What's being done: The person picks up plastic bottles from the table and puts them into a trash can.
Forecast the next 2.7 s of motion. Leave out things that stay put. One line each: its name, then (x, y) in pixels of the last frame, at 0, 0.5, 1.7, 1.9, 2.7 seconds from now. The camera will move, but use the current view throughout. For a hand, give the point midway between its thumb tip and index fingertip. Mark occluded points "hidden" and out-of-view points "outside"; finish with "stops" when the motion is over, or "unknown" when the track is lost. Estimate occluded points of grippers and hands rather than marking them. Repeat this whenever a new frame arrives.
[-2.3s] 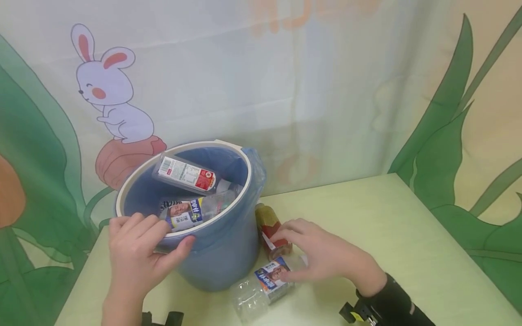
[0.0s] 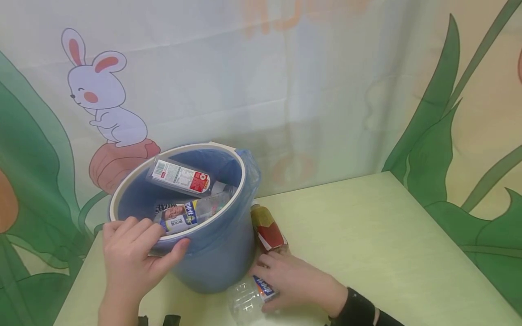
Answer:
clear bottle with blue and orange label: (263, 290) (269, 292) (297, 163) (277, 128) hidden
right hand: (253, 277) (260, 282) (283, 166) (262, 137) unknown

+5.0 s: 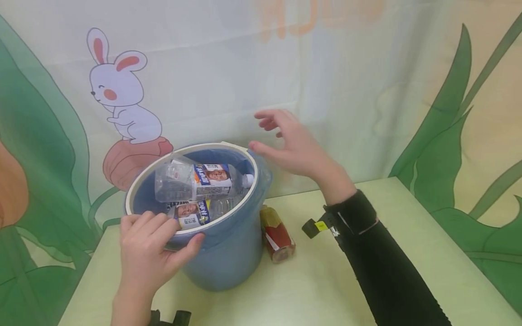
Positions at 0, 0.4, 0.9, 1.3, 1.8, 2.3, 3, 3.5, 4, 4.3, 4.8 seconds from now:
bottle with gold and red label: (277, 235) (277, 235) (277, 235) (277, 235) (275, 232) (280, 225) (298, 218) (307, 216) (310, 215) (309, 214) (333, 205)
left hand: (188, 230) (188, 230) (187, 230) (187, 230) (187, 230) (187, 230) (188, 230) (188, 229) (149, 210) (146, 202) (147, 210)
right hand: (248, 136) (286, 171) (280, 196) (267, 207) (264, 213) (270, 214) (286, 211) (296, 209) (297, 209) (298, 209) (321, 196)

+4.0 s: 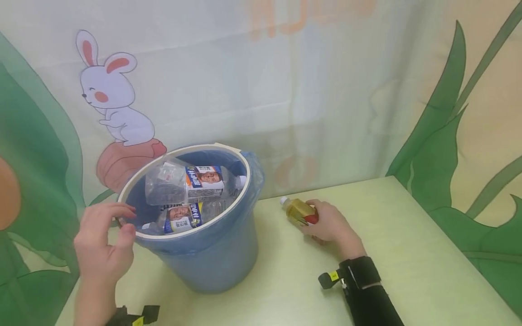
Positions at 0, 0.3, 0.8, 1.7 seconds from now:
bottle with gold and red label: (306, 216) (305, 215) (328, 206) hidden
right hand: (294, 210) (295, 210) (317, 197) unknown

